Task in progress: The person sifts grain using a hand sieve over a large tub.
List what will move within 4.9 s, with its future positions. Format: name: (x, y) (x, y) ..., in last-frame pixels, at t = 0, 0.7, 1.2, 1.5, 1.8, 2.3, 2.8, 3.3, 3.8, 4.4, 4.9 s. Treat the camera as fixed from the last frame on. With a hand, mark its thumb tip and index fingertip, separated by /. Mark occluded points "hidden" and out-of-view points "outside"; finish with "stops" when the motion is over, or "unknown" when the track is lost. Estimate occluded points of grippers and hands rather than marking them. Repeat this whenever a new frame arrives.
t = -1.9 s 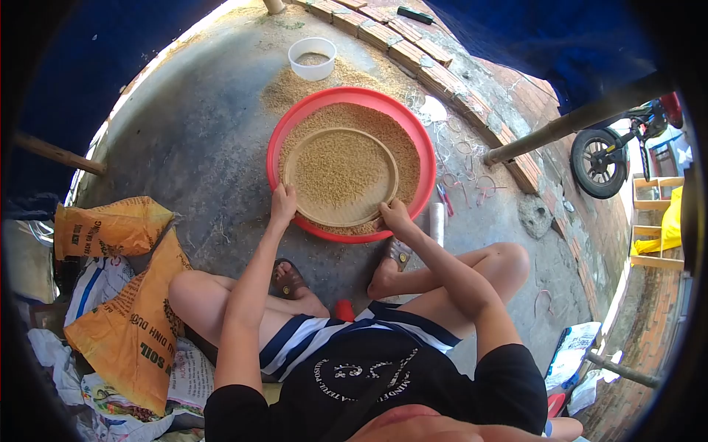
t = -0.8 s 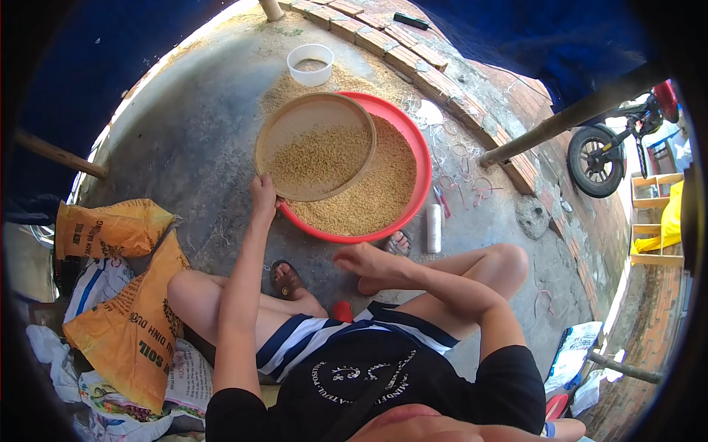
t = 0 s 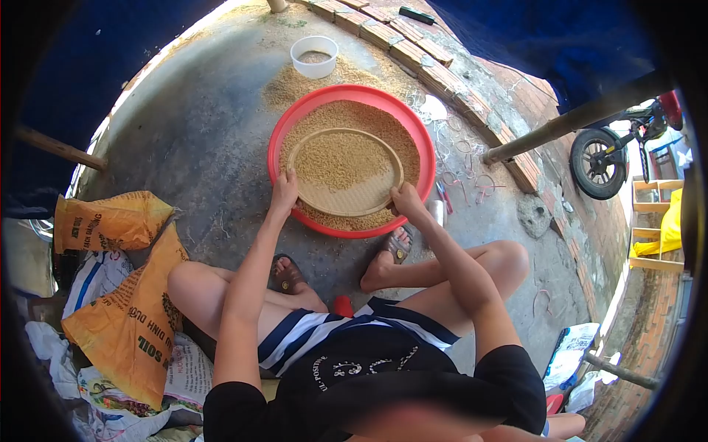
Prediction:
round tan sieve with grain: (345, 172) (341, 166) (340, 167) (342, 134) (341, 171) (340, 172) (339, 171) (343, 153) (341, 132) (343, 132) (350, 146)
left hand: (292, 169)/(298, 179) (284, 169)/(288, 177) (283, 170)/(288, 178) (275, 151)/(279, 153) (287, 173)/(293, 184) (287, 175)/(291, 185) (286, 171)/(288, 178) (283, 159)/(285, 162) (277, 153)/(277, 152) (277, 150)/(280, 152) (285, 152)/(289, 159)
right hand: (390, 189)/(391, 193) (392, 182)/(395, 184) (388, 182)/(393, 184) (401, 166)/(405, 164) (391, 185)/(394, 187) (389, 184)/(392, 185) (389, 182)/(392, 184) (395, 170)/(401, 168) (400, 164)/(404, 162) (401, 165)/(405, 165) (404, 174)/(405, 178)

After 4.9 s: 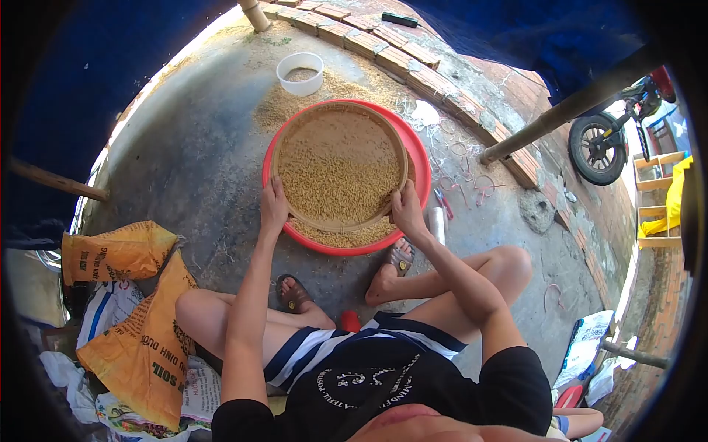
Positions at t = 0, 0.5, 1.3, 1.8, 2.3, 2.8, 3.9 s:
round tan sieve with grain: (340, 166) (320, 192) (327, 181) (323, 156) (324, 148) (329, 170) (339, 200)
left hand: (275, 177)/(281, 183) (262, 191)/(273, 197) (274, 191)/(281, 196) (261, 178)/(264, 176) (260, 176)/(262, 170) (270, 185)/(272, 184) (287, 207)/(292, 218)
right hand: (396, 188)/(397, 192) (364, 214)/(362, 220) (379, 192)/(382, 194) (385, 181)/(389, 179) (391, 176)/(392, 175) (387, 186)/(387, 188) (391, 210)/(392, 216)

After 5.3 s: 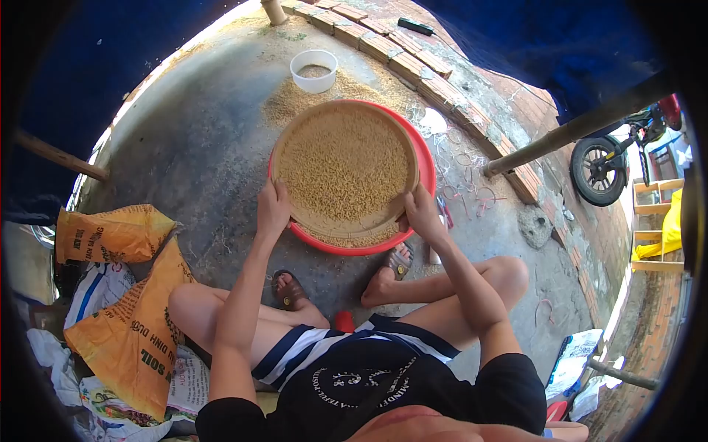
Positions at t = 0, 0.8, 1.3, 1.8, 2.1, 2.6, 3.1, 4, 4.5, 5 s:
round tan sieve with grain: (344, 168) (340, 136) (347, 183) (328, 212) (350, 194) (340, 147) (336, 154) (341, 187) (340, 160) (342, 149)
left hand: (281, 180)/(285, 188) (270, 166)/(272, 162) (289, 191)/(292, 197) (276, 201)/(280, 210) (297, 196)/(300, 207) (268, 169)/(273, 161) (267, 174)/(270, 174) (288, 193)/(291, 194) (278, 180)/(277, 174) (273, 176)/(276, 175)
right hand: (407, 191)/(408, 195) (404, 177)/(407, 175) (398, 212)/(399, 214) (364, 238)/(357, 248) (399, 211)/(397, 225) (402, 186)/(404, 188) (401, 185)/(400, 183) (391, 201)/(388, 207) (398, 188)/(397, 192) (404, 188)/(402, 188)

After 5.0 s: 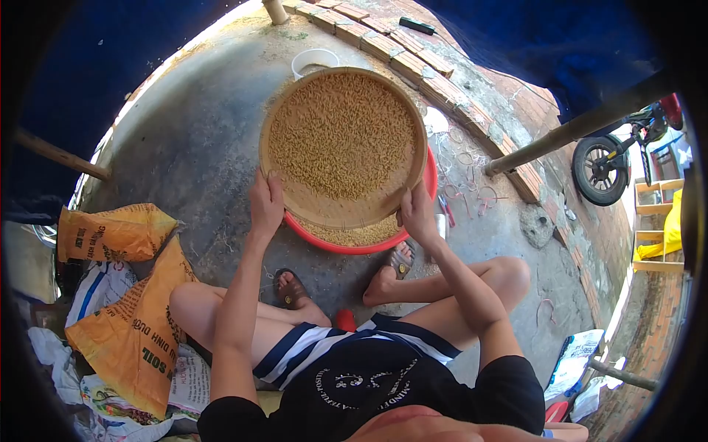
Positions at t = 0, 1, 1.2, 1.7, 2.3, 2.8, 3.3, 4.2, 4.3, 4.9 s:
round tan sieve with grain: (343, 148) (343, 201) (346, 190) (334, 210) (342, 173) (341, 192) (338, 195) (336, 162) (338, 149) (340, 150)
left hand: (274, 175)/(277, 174) (291, 201)/(294, 206) (291, 194)/(295, 203) (283, 204)/(286, 216) (280, 181)/(283, 186) (288, 192)/(293, 202) (286, 198)/(291, 206) (273, 179)/(276, 181) (269, 171)/(272, 169) (272, 175)/(272, 172)
right hand: (405, 187)/(403, 186) (390, 216)/(385, 224) (393, 214)/(385, 223) (370, 233)/(364, 242) (395, 200)/(396, 200) (387, 208)/(387, 211) (384, 209)/(378, 215) (394, 192)/(395, 190) (397, 186)/(399, 181) (401, 189)/(403, 187)

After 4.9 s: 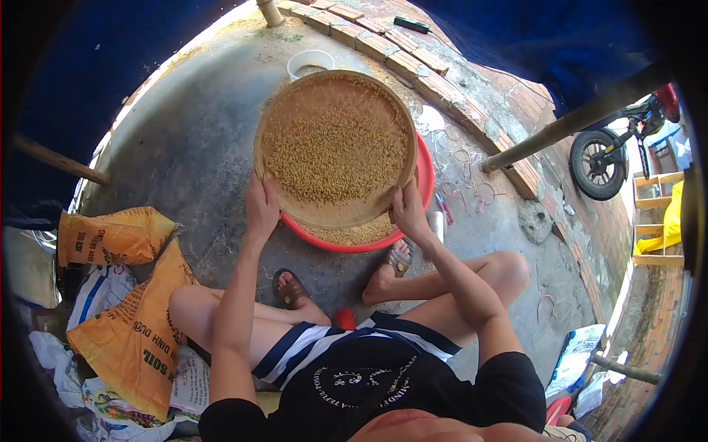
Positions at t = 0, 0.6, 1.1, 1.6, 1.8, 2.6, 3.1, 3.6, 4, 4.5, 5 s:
round tan sieve with grain: (335, 149) (337, 152) (340, 200) (335, 210) (324, 192) (341, 179) (340, 151) (339, 149) (342, 195) (344, 191) (339, 160)
left hand: (269, 175)/(269, 172) (274, 178)/(276, 173) (290, 203)/(293, 212) (286, 206)/(289, 217) (279, 198)/(286, 206) (286, 184)/(289, 183) (275, 172)/(277, 164) (275, 174)/(277, 176) (294, 203)/(297, 209) (292, 198)/(294, 204) (279, 182)/(279, 174)
right hand: (397, 187)/(399, 184) (397, 186)/(399, 184) (387, 214)/(382, 228) (377, 227)/(374, 236) (371, 206)/(366, 217) (389, 198)/(391, 198) (397, 184)/(400, 180) (396, 187)/(400, 184) (386, 214)/(387, 216) (392, 207)/(392, 206) (394, 189)/(396, 188)

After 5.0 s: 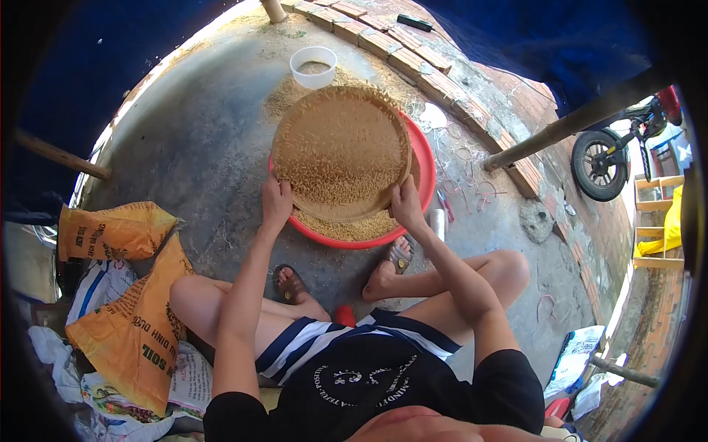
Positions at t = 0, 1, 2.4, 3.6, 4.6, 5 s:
round tan sieve with grain: (341, 156) (346, 183) (324, 180) (225, 185) (76, 314) (80, 337)
large orange soil sack: (135, 328) (135, 328) (135, 328) (135, 328) (123, 319) (124, 334)
left hand: (281, 177)/(281, 169) (296, 194)/(298, 203) (269, 196)/(275, 200) (211, 203)/(197, 178) (134, 331)/(124, 319) (151, 351)/(127, 327)
right hand: (396, 185)/(397, 184) (392, 206)/(389, 216) (375, 200)/(377, 196) (276, 187)/(276, 189) (83, 280)/(87, 280) (79, 308)/(81, 304)

